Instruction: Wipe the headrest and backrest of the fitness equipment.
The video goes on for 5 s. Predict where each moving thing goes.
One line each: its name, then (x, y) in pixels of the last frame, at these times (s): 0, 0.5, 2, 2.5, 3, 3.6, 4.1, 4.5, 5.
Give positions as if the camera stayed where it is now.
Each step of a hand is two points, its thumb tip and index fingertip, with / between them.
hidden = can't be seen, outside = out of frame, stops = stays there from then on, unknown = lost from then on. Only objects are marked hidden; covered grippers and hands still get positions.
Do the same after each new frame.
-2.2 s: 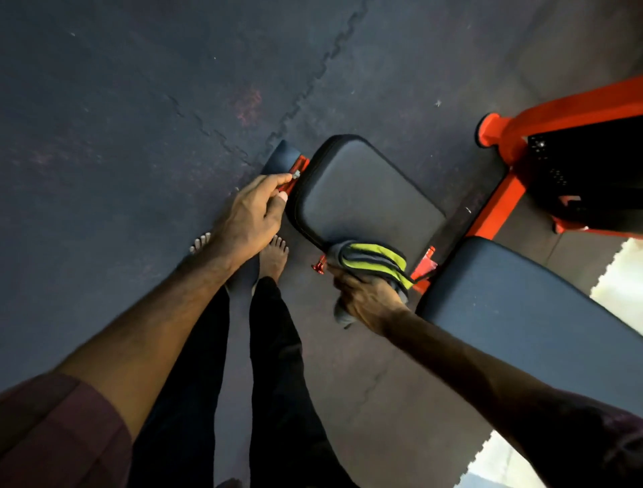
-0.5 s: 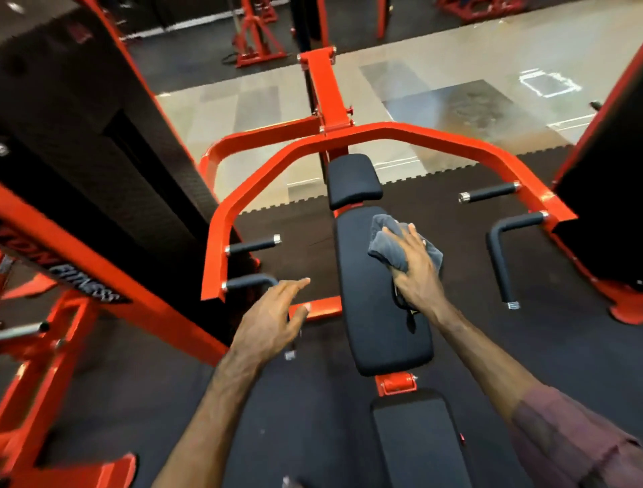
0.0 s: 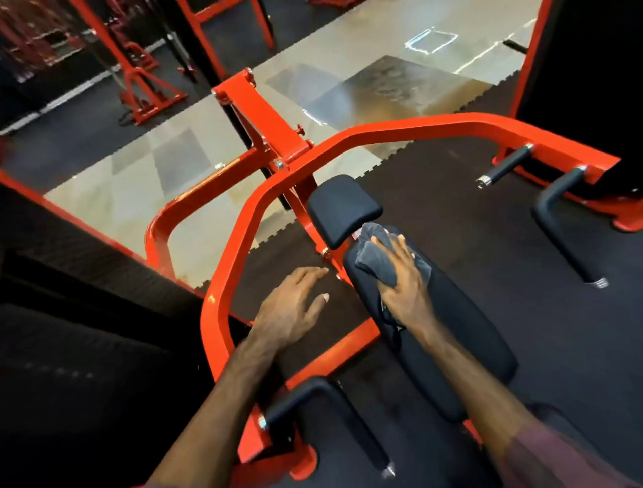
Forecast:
gray cleaning cloth with lime-green lining: (388, 260) (361, 211) (350, 201) (340, 204) (342, 216) (338, 210) (349, 216) (350, 217) (358, 213)
left hand: (324, 294)/(324, 271) (309, 210)/(310, 193) (299, 208)/(313, 189) stops
right hand: (384, 280)/(377, 237) (345, 223)/(352, 192) (335, 205)/(348, 177) (324, 222)/(332, 188) (329, 228)/(336, 195) (322, 217)/(334, 187) (330, 226)/(353, 206) (336, 207)/(363, 211) (345, 213)/(369, 203)

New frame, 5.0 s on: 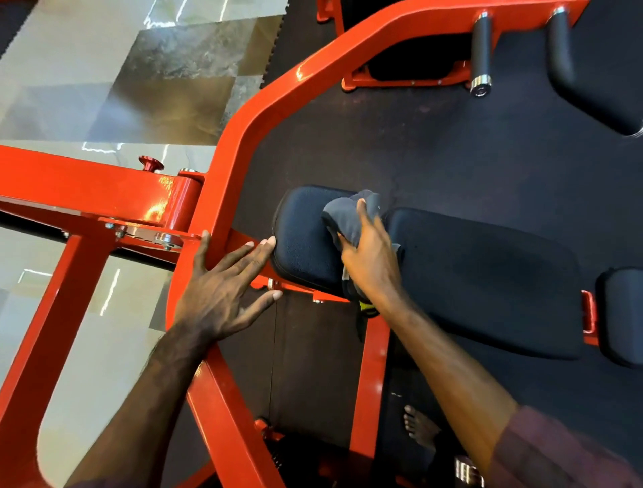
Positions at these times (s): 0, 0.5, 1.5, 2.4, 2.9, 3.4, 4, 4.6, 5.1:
gray cleaning cloth with lime-green lining: (358, 227) (334, 193) (292, 210) (401, 238) (430, 243) (440, 292) (428, 268) (444, 288) (454, 260)
left hand: (276, 292)/(268, 238) (276, 292)/(266, 239) (232, 262)/(234, 234) (258, 267)/(250, 236) (371, 258)/(371, 227) (373, 249)/(374, 215) stops
right hand: (342, 241)/(361, 204) (302, 181)/(313, 178) (290, 269)/(262, 256) (421, 264)/(376, 259) (426, 280)/(410, 228) (425, 325)/(414, 269) (410, 297)/(405, 242) (433, 321)/(420, 264) (435, 281)/(429, 230)

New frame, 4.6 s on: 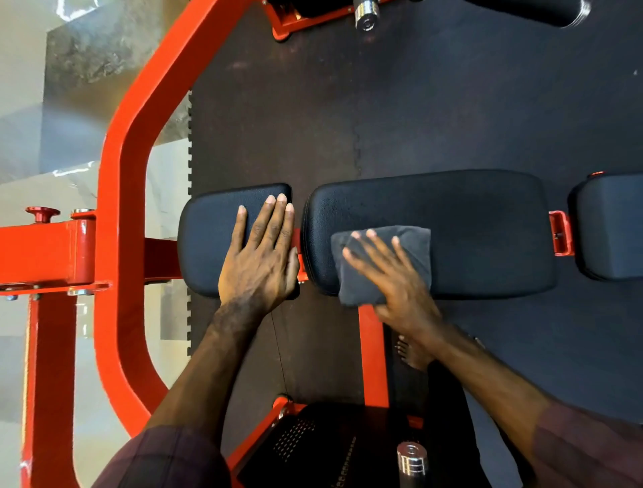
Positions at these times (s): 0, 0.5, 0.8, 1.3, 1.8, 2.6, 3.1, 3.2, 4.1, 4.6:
gray cleaning cloth with lime-green lining: (382, 264) (388, 230) (376, 235) (401, 216) (405, 206) (416, 263) (409, 260) (407, 288) (468, 278) (451, 245)
left hand: (293, 246)/(283, 203) (292, 247)/(283, 203) (292, 249)/(284, 205) (292, 247)/(283, 203) (293, 247)/(283, 204) (291, 247)/(282, 204) (293, 247)/(283, 204) (292, 245)/(282, 203) (356, 240)/(329, 212) (357, 241)/(333, 213)
right hand: (380, 298)/(349, 246) (374, 257)/(354, 204) (382, 264)/(345, 219) (395, 244)/(370, 194) (390, 233)/(378, 180) (402, 298)/(387, 239) (394, 305)/(378, 245) (405, 329)/(376, 270) (460, 298)/(431, 268) (446, 278)/(420, 229)

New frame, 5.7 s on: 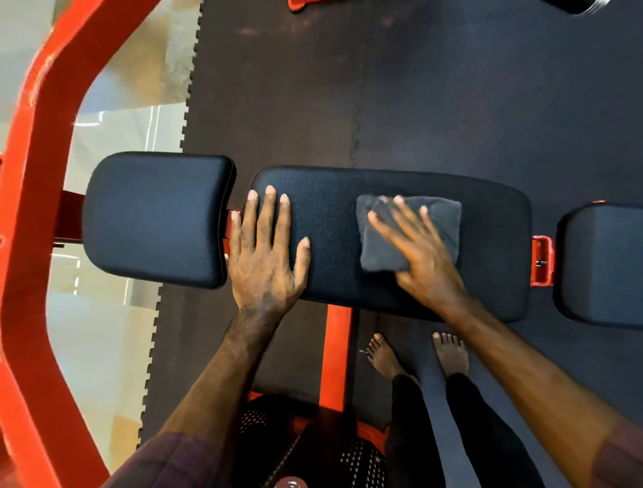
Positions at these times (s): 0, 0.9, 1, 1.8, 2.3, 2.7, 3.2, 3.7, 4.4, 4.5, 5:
gray cleaning cloth with lime-green lining: (408, 231) (443, 201) (435, 195) (454, 203) (460, 216) (470, 234) (446, 268) (439, 315) (468, 293) (464, 308) (468, 304)
left hand: (297, 236)/(273, 199) (298, 237)/(275, 199) (298, 237)/(274, 199) (298, 236)/(272, 198) (367, 288)/(363, 245) (392, 309)/(391, 258) (394, 307)/(386, 250) (387, 309)/(386, 251) (393, 310)/(407, 247) (398, 313)/(415, 244) (412, 319)/(416, 243)
right hand: (402, 259)/(376, 203) (430, 232)/(421, 172) (417, 231)/(406, 171) (432, 229)/(429, 171) (438, 240)/(441, 185) (448, 261)/(452, 205) (425, 305)/(412, 251) (436, 345)/(405, 309) (458, 330)/(436, 275) (461, 342)/(434, 291) (470, 339)/(450, 280)

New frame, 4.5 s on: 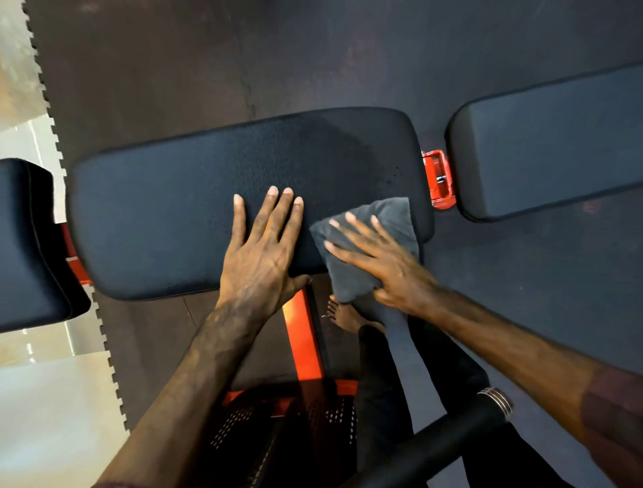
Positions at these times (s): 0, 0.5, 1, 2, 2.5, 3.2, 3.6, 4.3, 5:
gray cleaning cloth with lime-green lining: (366, 247) (369, 241) (380, 209) (348, 133) (348, 127) (388, 136) (401, 153) (384, 171) (398, 200)
left hand: (303, 273)/(289, 196) (318, 274)/(294, 195) (316, 248)/(287, 184) (306, 225)/(274, 175) (304, 225)/(273, 177) (319, 203)/(297, 152) (324, 199)/(301, 151) (326, 197)/(302, 152) (327, 193)/(311, 155)
right hand: (372, 280)/(333, 239) (381, 274)/(343, 223) (378, 245)/(352, 187) (337, 162)/(325, 102) (340, 166)/(322, 109) (374, 161)/(369, 103) (392, 179)/(382, 123) (388, 211)/(365, 156) (388, 239)/(374, 179)

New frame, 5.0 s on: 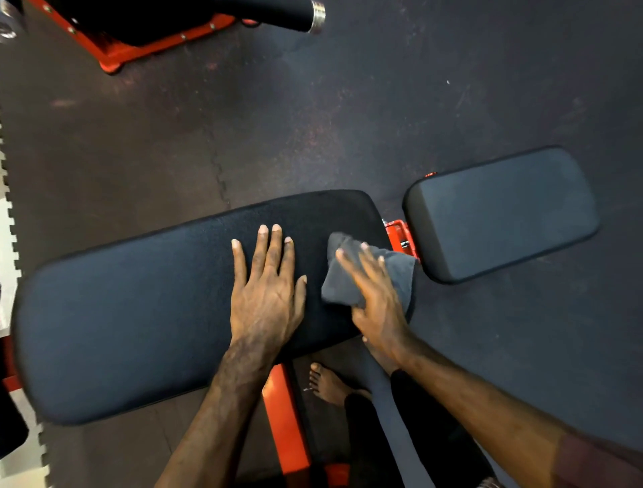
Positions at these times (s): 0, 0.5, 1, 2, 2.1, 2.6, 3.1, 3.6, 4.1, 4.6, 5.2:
gray cleaning cloth with lime-green lining: (368, 274) (375, 317) (399, 315) (398, 269) (389, 248) (376, 219) (370, 202) (347, 194) (321, 193) (257, 205) (167, 227)
left hand: (299, 274)/(281, 238) (307, 275)/(291, 240) (320, 270)/(306, 235) (320, 264)/(303, 227) (320, 261)/(302, 223) (314, 250)/(295, 214) (311, 246)/(291, 207) (289, 243)/(269, 207) (212, 250)/(189, 219) (162, 273)/(136, 242) (95, 340)/(52, 309)
right hand: (363, 312)/(343, 255) (387, 356)/(351, 303) (399, 347)/(380, 296) (394, 285)/(396, 251) (382, 264)/(385, 230) (368, 236)/(369, 196) (356, 213)/(357, 183) (328, 188)/(334, 179) (287, 194)/(296, 192) (223, 209)/(230, 203) (128, 234)/(137, 230)

